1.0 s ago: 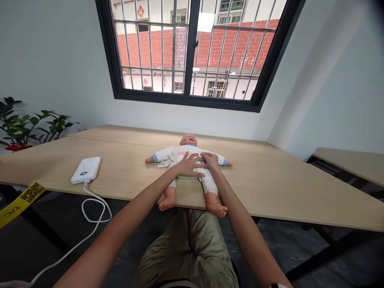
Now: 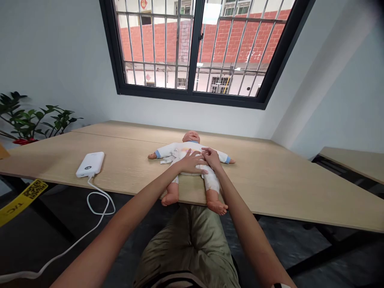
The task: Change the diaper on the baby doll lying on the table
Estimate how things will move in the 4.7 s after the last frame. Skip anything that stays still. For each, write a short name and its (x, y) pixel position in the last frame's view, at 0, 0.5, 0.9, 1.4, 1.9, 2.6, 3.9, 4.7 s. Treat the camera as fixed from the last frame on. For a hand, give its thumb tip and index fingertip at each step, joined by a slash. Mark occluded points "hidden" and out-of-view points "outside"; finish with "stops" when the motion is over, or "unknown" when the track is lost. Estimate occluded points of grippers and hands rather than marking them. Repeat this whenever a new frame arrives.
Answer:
left hand: (208, 174)/(210, 168) (203, 157)/(202, 155) (200, 157)/(201, 158) (200, 158)/(203, 158) (201, 158)/(202, 155) (167, 160)/(167, 159) (171, 153)/(170, 155) (190, 152)/(185, 153)
right hand: (202, 152)/(201, 149) (204, 153)/(202, 147) (201, 151)/(200, 151) (199, 154)/(198, 152) (202, 154)/(203, 152) (203, 153)/(203, 153) (184, 153)/(182, 153) (188, 147)/(190, 145)

